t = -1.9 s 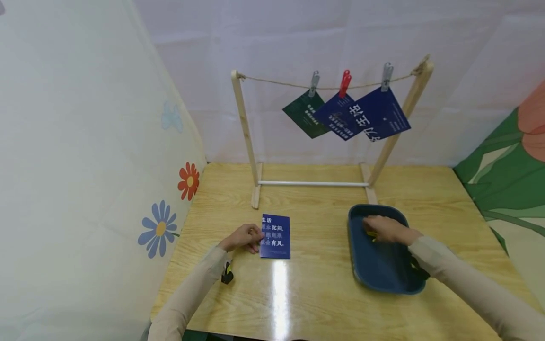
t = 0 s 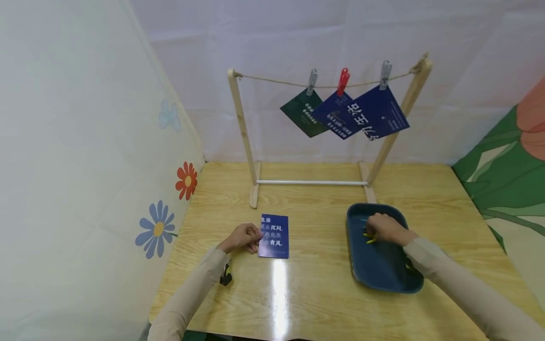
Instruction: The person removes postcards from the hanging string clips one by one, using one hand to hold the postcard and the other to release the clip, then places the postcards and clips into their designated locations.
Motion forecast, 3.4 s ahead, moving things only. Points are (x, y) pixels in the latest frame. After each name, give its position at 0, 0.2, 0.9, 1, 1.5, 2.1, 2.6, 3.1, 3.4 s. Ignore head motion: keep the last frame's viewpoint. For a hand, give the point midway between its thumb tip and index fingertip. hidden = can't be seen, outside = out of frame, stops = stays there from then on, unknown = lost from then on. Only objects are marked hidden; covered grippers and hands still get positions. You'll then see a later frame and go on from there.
left hand: (273, 238) (273, 238) (272, 238) (272, 239) (272, 238) (274, 236) (284, 213) (296, 184) (302, 173)
right hand: (384, 235) (385, 234) (385, 233) (385, 233) (385, 232) (382, 232) (382, 210) (366, 170) (349, 148)

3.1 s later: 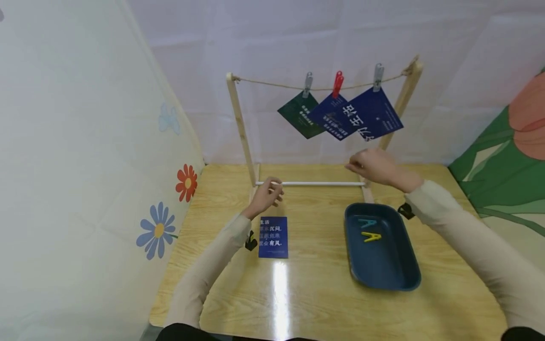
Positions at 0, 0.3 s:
left hand: (293, 185) (299, 174)
right hand: (362, 170) (344, 149)

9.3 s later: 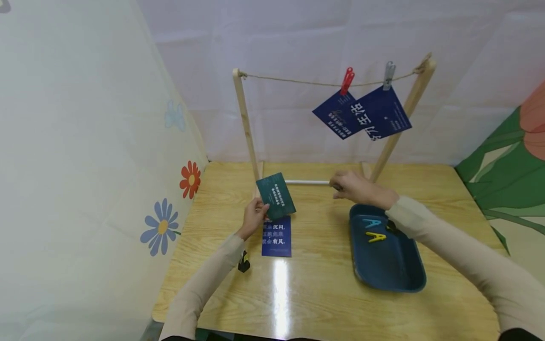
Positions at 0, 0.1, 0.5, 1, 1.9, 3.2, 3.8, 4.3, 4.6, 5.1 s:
dark green postcard: (276, 196) (277, 198) (277, 205) (279, 210) (279, 222) (275, 232) stops
gray clothespin: (336, 187) (338, 188) (342, 195) (346, 201) (360, 218) (373, 245) stops
left hand: (278, 205) (278, 207) (279, 212) (280, 217) (279, 226) (275, 235) stops
right hand: (343, 193) (344, 195) (349, 202) (354, 207) (367, 222) (385, 246) stops

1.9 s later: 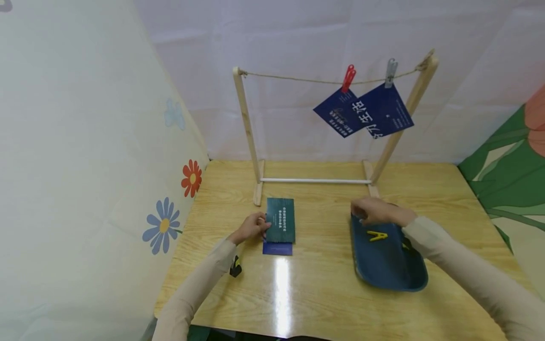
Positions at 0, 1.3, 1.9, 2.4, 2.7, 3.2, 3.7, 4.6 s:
dark green postcard: (280, 221) (276, 231) stops
gray clothespin: (361, 217) (375, 245) (377, 245) (375, 245) (374, 246) (375, 248) (375, 248) (380, 249)
left hand: (280, 225) (276, 234) (275, 231) (275, 231) (276, 231) (275, 233) (275, 227) (288, 204)
right hand: (368, 221) (386, 245) (390, 246) (389, 244) (387, 245) (386, 247) (387, 243) (381, 210)

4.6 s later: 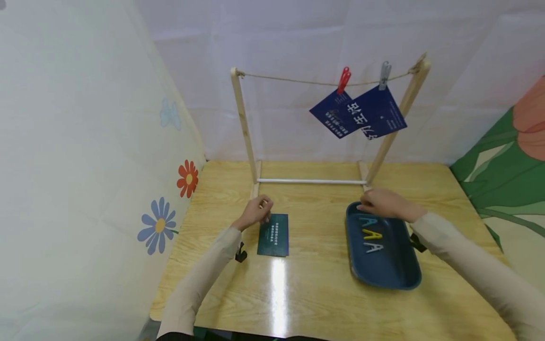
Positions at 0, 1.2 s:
left hand: (284, 204) (318, 154)
right hand: (375, 209) (366, 124)

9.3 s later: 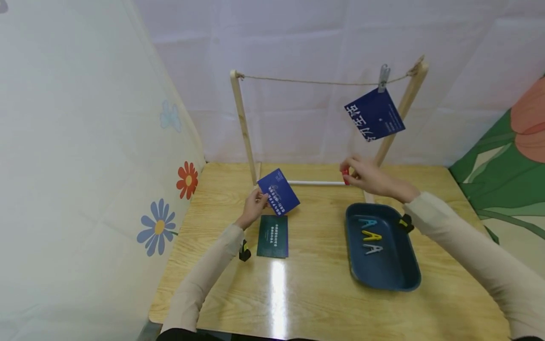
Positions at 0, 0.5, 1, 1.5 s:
blue postcard with small white text: (278, 192) (272, 202) (270, 212) (272, 226)
red clothespin: (346, 176) (354, 191) (359, 205) (364, 219)
left hand: (279, 195) (271, 203) (269, 210) (271, 222)
right hand: (354, 175) (362, 192) (366, 207) (374, 225)

